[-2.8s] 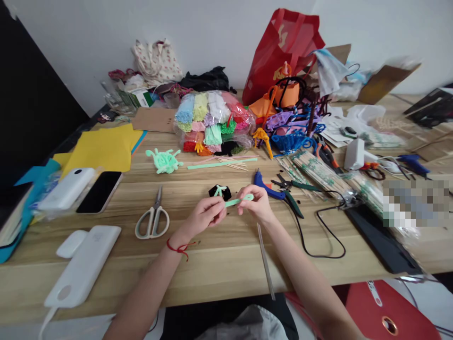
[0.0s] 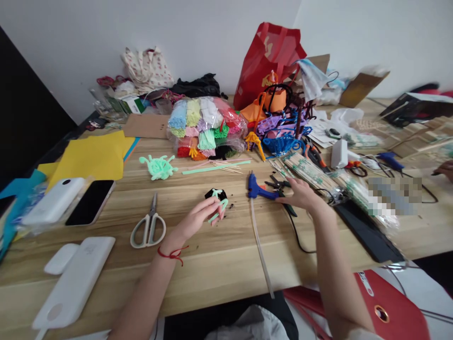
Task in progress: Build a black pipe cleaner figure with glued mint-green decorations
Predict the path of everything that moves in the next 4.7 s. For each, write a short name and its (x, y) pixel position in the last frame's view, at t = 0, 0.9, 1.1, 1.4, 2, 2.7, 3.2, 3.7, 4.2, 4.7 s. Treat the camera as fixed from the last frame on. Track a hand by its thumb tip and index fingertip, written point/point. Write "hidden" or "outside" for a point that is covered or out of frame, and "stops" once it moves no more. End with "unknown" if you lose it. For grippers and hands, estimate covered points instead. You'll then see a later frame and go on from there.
short mint-green pipe cleaner: (219, 209) (216, 213) (210, 211) (205, 197) (193, 190) (191, 195) (193, 203) (194, 206) stops
green-handled wire strippers: (280, 188) (283, 194) (283, 191) (299, 182) (234, 212) (218, 221) (217, 229) stops
left hand: (220, 204)/(220, 216) (220, 207)/(218, 218) (215, 203)/(214, 213) (206, 196)/(210, 187) (194, 187)/(198, 197) (191, 184)/(198, 195) (183, 181)/(210, 190) (199, 191)/(211, 183) (196, 188)/(211, 191) (193, 187)/(213, 196)
right hand: (275, 197)/(281, 177) (282, 203)/(288, 181) (283, 201)/(288, 185) (292, 189)/(298, 174) (245, 210)/(226, 195) (236, 239)/(206, 227) (227, 237)/(209, 239) (226, 238)/(209, 236) (227, 241)/(209, 241) (228, 242)/(211, 240)

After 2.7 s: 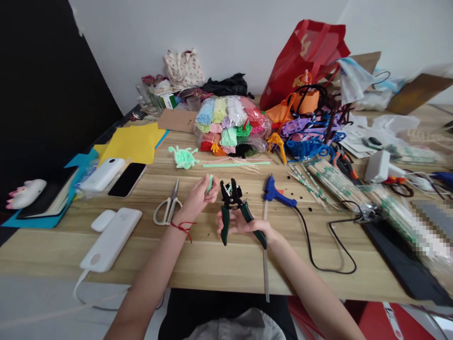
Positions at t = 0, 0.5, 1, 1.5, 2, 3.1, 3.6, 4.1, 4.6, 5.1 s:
short mint-green pipe cleaner: (210, 184) (210, 191) (211, 195) (212, 194) (212, 194) (225, 181) (229, 187) stops
green-handled wire strippers: (234, 205) (232, 211) (233, 210) (232, 210) (232, 211) (239, 201) (242, 199) (243, 199) stops
left hand: (211, 174)/(216, 185) (204, 170)/(227, 182) (217, 181)/(229, 176) (215, 178)/(228, 184) (212, 177)/(229, 188) (224, 186)/(227, 182) (227, 193)/(231, 191) stops
right hand: (246, 231)/(220, 216) (238, 227)/(221, 226) (237, 228)/(221, 224) (238, 231)/(221, 229) (238, 232)/(223, 228) (242, 222)/(222, 209) (243, 219)/(226, 207) (243, 216)/(227, 213) (244, 213)/(229, 208) (246, 213)/(229, 211)

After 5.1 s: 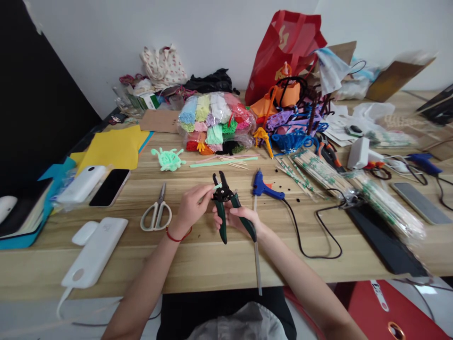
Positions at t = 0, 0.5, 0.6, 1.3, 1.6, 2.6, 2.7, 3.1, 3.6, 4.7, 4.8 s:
short mint-green pipe cleaner: (216, 187) (216, 188) (216, 188) (205, 206) (207, 208) (204, 204) (204, 205) (207, 205) (206, 206) (175, 181) (174, 181)
green-handled wire strippers: (226, 197) (226, 198) (226, 197) (221, 208) (220, 208) (219, 207) (220, 207) (220, 207) (223, 201) (291, 184) (291, 184)
left hand: (212, 192)/(218, 190) (212, 192)/(218, 190) (213, 193)/(219, 190) (216, 195)/(216, 196) (217, 195)/(215, 198) (215, 196)/(216, 194) (215, 196)/(217, 193) (215, 195)/(217, 194) (213, 193)/(209, 192) (185, 176)/(186, 171) (188, 175)/(184, 170)
right hand: (232, 212)/(216, 211) (232, 210)/(217, 212) (231, 211)/(216, 210) (228, 230)/(210, 216) (224, 232)/(209, 215) (225, 229)/(211, 218) (224, 228)/(212, 220) (223, 225)/(215, 222) (233, 218)/(215, 213) (285, 189)/(297, 180) (285, 185)/(297, 177)

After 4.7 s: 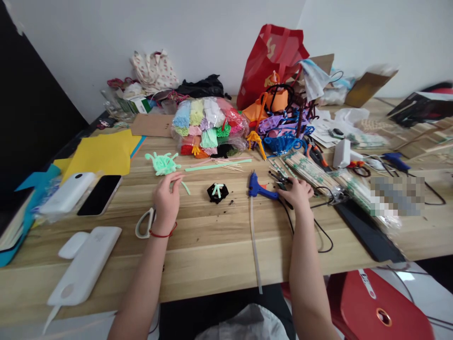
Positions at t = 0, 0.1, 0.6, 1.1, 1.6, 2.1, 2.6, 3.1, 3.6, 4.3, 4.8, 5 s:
short mint-green pipe cleaner: (172, 185) (172, 185) (220, 213) (227, 205) (228, 199) (228, 202) (227, 196) (224, 198) (221, 202) (223, 204) stops
left hand: (182, 179)/(183, 175) (185, 179)/(181, 174) (218, 197)/(214, 198) (228, 224)/(227, 190) (222, 207)/(217, 190) (229, 214)/(232, 192) (223, 204)/(223, 189) (223, 201)/(221, 195) (219, 198)/(219, 209) stops
right hand: (279, 189)/(289, 180) (279, 185)/(289, 178) (217, 217)/(215, 216) (226, 205)/(223, 207) (228, 201)/(227, 192) (226, 204)/(230, 199) (229, 201)/(227, 193) (230, 202)/(229, 199) (228, 207)/(226, 202) stops

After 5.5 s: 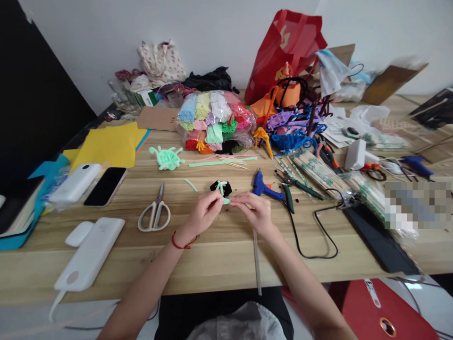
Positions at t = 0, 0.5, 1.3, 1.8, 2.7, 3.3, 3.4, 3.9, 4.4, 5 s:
short mint-green pipe cleaner: (226, 201) (226, 201) (228, 203) (228, 204) (209, 179) (210, 180) (207, 178) (227, 196) (229, 199) (228, 193)
left hand: (224, 200)/(219, 210) (224, 198)/(220, 209) (224, 202)/(220, 213) (223, 204)/(220, 214) (210, 185)/(214, 186) (209, 185)/(213, 187) (207, 184)/(211, 186) (226, 202)/(227, 206) (222, 198)/(222, 205) (222, 197)/(218, 189)
right hand: (233, 206)/(229, 205) (233, 205)/(229, 205) (236, 205)/(232, 206) (233, 208)/(235, 208) (230, 196)/(226, 191) (257, 178)/(255, 186) (270, 176)/(256, 188) (229, 202)/(231, 201) (230, 205)/(233, 205) (234, 195)/(233, 195)

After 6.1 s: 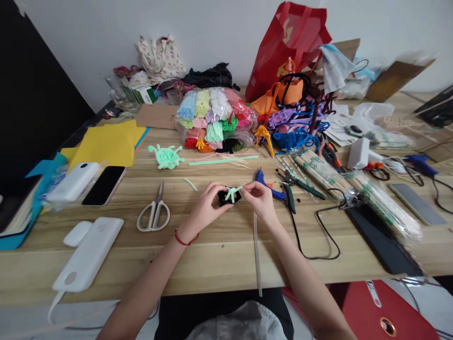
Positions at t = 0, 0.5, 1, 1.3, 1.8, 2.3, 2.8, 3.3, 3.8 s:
short mint-green pipe cleaner: (236, 190) (231, 193) (229, 192) stops
blue hot glue gun: (264, 184) (264, 184) (264, 184) (264, 184) (262, 185) (263, 175) (263, 183) stops
left hand: (232, 205)/(229, 193) (227, 198)/(229, 198) (223, 196)/(226, 197) stops
right hand: (240, 190)/(243, 191) (236, 194)/(236, 195) (236, 196)/(232, 193) (236, 195)/(233, 194) (253, 192)/(245, 180) (259, 185)/(262, 166) (267, 180)/(263, 180) (266, 181)/(264, 189) (264, 182)/(262, 189)

